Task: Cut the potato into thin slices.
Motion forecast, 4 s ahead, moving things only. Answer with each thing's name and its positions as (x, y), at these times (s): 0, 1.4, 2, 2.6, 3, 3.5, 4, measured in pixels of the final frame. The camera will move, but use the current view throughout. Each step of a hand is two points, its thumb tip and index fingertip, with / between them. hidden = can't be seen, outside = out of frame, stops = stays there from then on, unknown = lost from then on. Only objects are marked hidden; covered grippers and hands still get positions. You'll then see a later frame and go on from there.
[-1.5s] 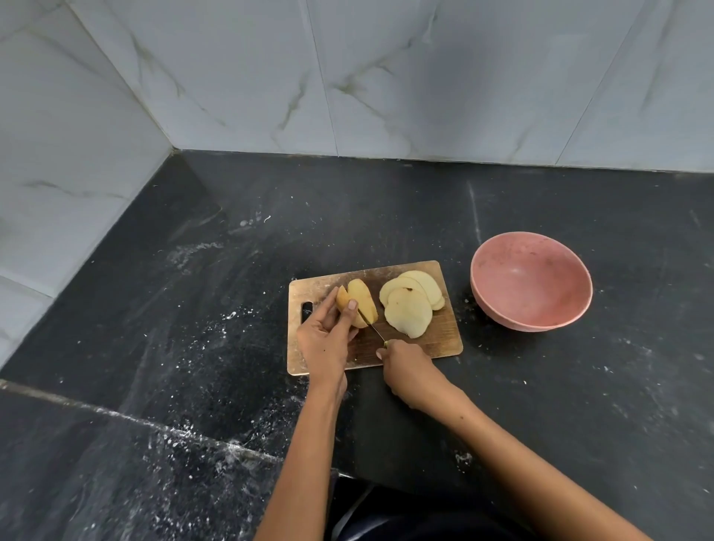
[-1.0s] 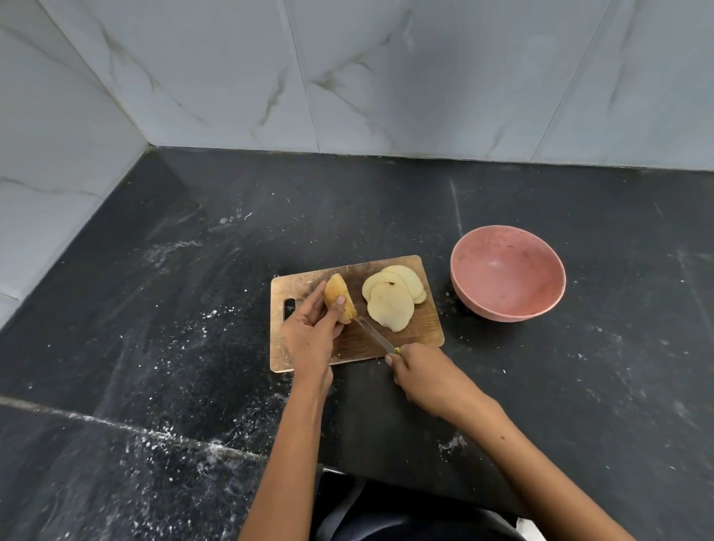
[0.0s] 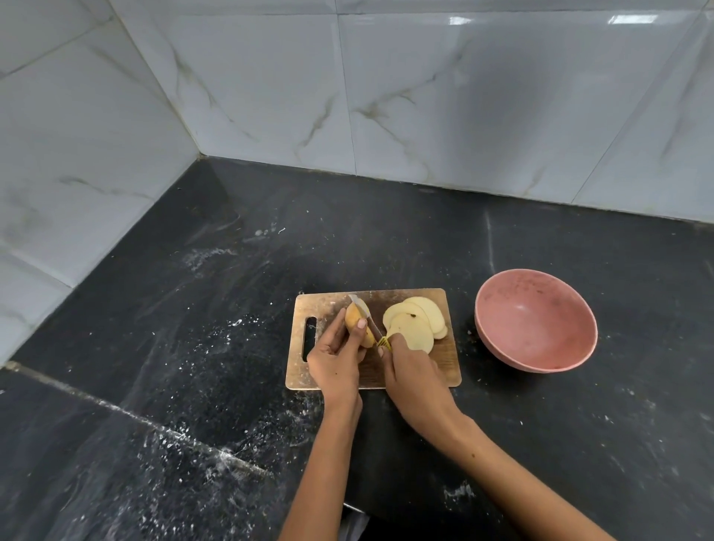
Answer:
small knife with yellow handle: (378, 336) (384, 348) (397, 354) (389, 336) (381, 328) (385, 317) (372, 317)
unpeeled potato piece: (358, 325) (349, 336) (347, 340) (362, 340) (371, 333) (377, 326) (364, 329)
round potato slice: hidden (379, 315) (392, 314) (396, 308) stops
left hand: (363, 324)/(347, 308) (348, 341)/(336, 315) (353, 344)/(342, 329) (374, 350)/(355, 316) (356, 336)/(367, 316) (388, 353)/(375, 312) (380, 348)/(359, 310)
right hand: (378, 345)/(380, 349) (386, 356)/(389, 377) (401, 364)/(406, 375) (390, 348)/(395, 361) (374, 347)/(381, 332) (380, 336)/(387, 321) (372, 333)/(372, 323)

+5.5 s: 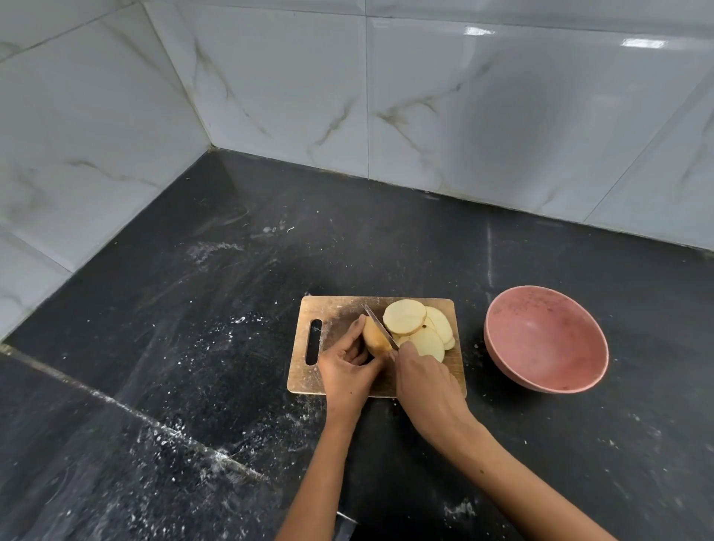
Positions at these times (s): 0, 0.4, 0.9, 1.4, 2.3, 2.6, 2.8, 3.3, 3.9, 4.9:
small knife with yellow handle: (390, 340) (389, 341) (395, 348) (395, 344) (397, 369) (396, 369) (402, 382) (389, 381) (377, 353) (381, 369)
unpeeled potato piece: (376, 338) (375, 339) (376, 340) (378, 339) (368, 358) (368, 359) (369, 360) (369, 360) (364, 338) (371, 341)
left hand: (389, 360)/(361, 322) (389, 360)/(360, 325) (393, 362)/(363, 323) (395, 360)/(365, 320) (371, 385)/(359, 349) (373, 383)/(360, 348) (371, 385)/(360, 350) (372, 385)/(361, 348) (372, 339)/(356, 323) (375, 336)/(357, 325)
right hand: (393, 356)/(396, 362) (391, 356)/(394, 363) (398, 368)/(402, 370) (394, 358)/(396, 371) (393, 370)/(396, 394) (392, 368)/(395, 391) (396, 383)/(399, 408) (384, 369)/(387, 394) (378, 364)/(376, 373) (382, 387)/(383, 382)

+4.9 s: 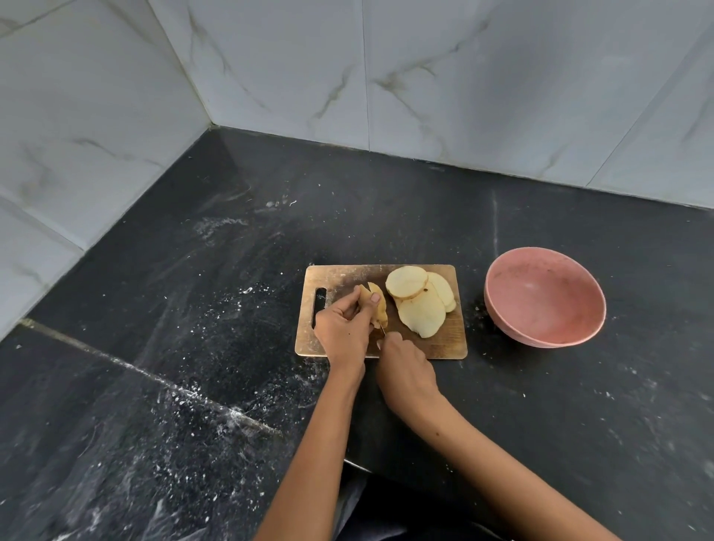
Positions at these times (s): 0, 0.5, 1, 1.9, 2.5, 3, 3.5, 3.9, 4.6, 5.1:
small knife with yellow handle: (384, 331) (390, 344) (407, 325) (394, 293) (382, 304) (375, 309) (378, 310) (378, 309) (376, 309) (372, 302)
unpeeled potato piece: (374, 305) (364, 304) (363, 308) (358, 306) (361, 306) stops
crescent-shaped potato slice: hidden (385, 308) (393, 304) (371, 296) stops
left hand: (378, 299)/(360, 290) (375, 300)/(361, 290) (372, 311)/(356, 291) (380, 327)/(350, 284) (384, 325)/(351, 286) (382, 323)/(351, 290) (381, 323)/(351, 289) stops
right hand: (385, 347)/(387, 343) (389, 361)/(391, 359) (398, 336)/(407, 341) (393, 298)/(391, 312) (382, 312)/(384, 327) (374, 314)/(383, 326) (376, 320)/(381, 326) (376, 318)/(382, 325) (378, 321)/(380, 320) (375, 312)/(377, 319)

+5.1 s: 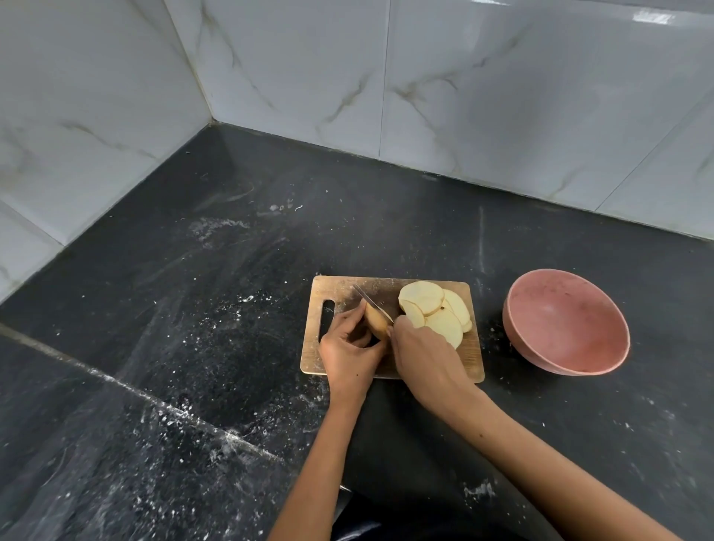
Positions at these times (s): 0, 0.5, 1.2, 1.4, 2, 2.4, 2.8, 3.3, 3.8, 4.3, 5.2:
small knife with yellow handle: (389, 319) (396, 322) (406, 347) (404, 340) (406, 356) (399, 352) (394, 350) (396, 363) (392, 365) (390, 364) (384, 343)
left hand: (389, 339)/(363, 306) (396, 337)/(365, 303) (383, 357)/(373, 320) (382, 355)/(373, 320) (382, 357)/(375, 322) (380, 356)/(376, 322) (377, 356)/(374, 326) (375, 356)/(378, 325) (371, 355)/(378, 323) (370, 353)/(373, 324) (379, 324)/(360, 309)
right hand: (392, 330)/(394, 338) (394, 330)/(400, 344) (404, 349)/(403, 373) (401, 340)/(401, 362) (401, 354)/(402, 374) (397, 351)/(397, 368) (390, 349)/(391, 365) (391, 361)/(388, 382) (388, 361)/(386, 386) (386, 361)/(385, 385) (389, 356)/(386, 355)

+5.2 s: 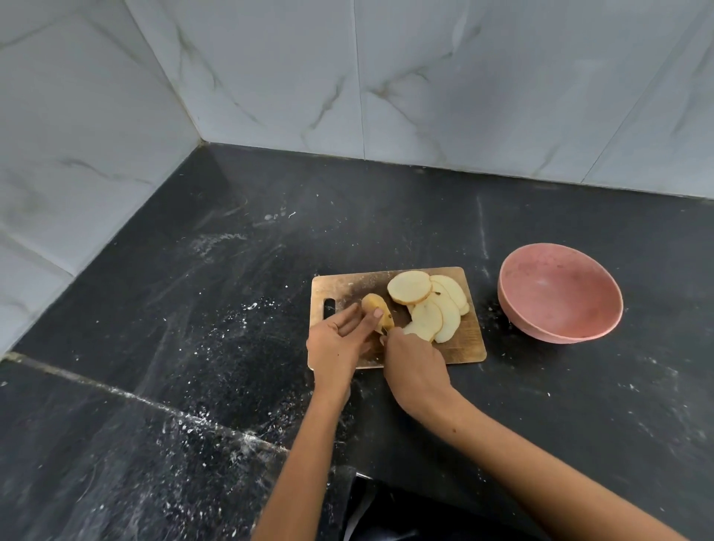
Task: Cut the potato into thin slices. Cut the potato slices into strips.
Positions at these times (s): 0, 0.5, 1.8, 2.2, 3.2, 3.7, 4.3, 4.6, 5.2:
small knife with yellow handle: (385, 332) (398, 344) (390, 338) (393, 341) (390, 347) (398, 355) (410, 354) (411, 345) (403, 339)
unpeeled potato piece: (376, 312) (383, 319) (379, 315) (384, 319) (369, 322) (366, 326) (368, 338) (369, 344) (362, 333)
thick round potato slice: hidden hidden hidden hidden (381, 322) (385, 322) (400, 320) stops
left hand: (377, 314)/(359, 303) (390, 310)/(379, 299) (383, 305)/(366, 297) (388, 309)/(373, 302) (367, 323)/(354, 311) (368, 328)/(361, 316) (367, 341)/(374, 326) (369, 367)/(360, 332) (376, 339)/(348, 328)
right hand: (390, 345)/(388, 344) (400, 354)/(403, 356) (400, 353)/(395, 349) (400, 360)/(396, 355) (399, 360)/(396, 357) (405, 374)/(403, 368) (413, 361)/(420, 364) (412, 352)/(420, 368) (402, 346)/(409, 366)

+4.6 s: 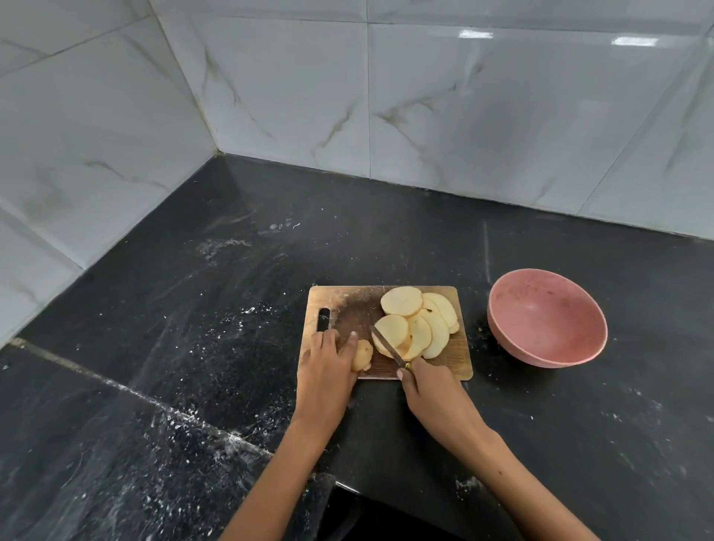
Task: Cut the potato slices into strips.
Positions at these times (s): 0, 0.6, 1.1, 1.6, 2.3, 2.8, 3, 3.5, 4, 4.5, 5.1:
small knife with yellow handle: (398, 358) (391, 351) (381, 349) (376, 346) (367, 340) (368, 340) (371, 350) (382, 360) (371, 339) (373, 350) (368, 343)
unpeeled potato piece: (359, 355) (353, 343) (356, 343) (349, 338) stops
left hand: (357, 377)/(352, 342) (366, 350)/(340, 338) (364, 363)/(358, 340) (358, 362)/(347, 339) (353, 346)/(348, 326) (350, 337)/(346, 313) (354, 351)/(350, 330) (351, 348)/(348, 327) (352, 354)/(349, 336) (352, 352)/(348, 335) (350, 351)/(348, 329)
right hand: (399, 365)/(406, 381) (390, 358)/(395, 378) (384, 354)/(386, 367) (376, 350)/(381, 361) (369, 354)/(372, 356) (368, 348)/(370, 355) (373, 361)/(377, 364) (380, 369)/(388, 379) (370, 342)/(375, 360) (375, 357)/(380, 364) (366, 348)/(372, 363)

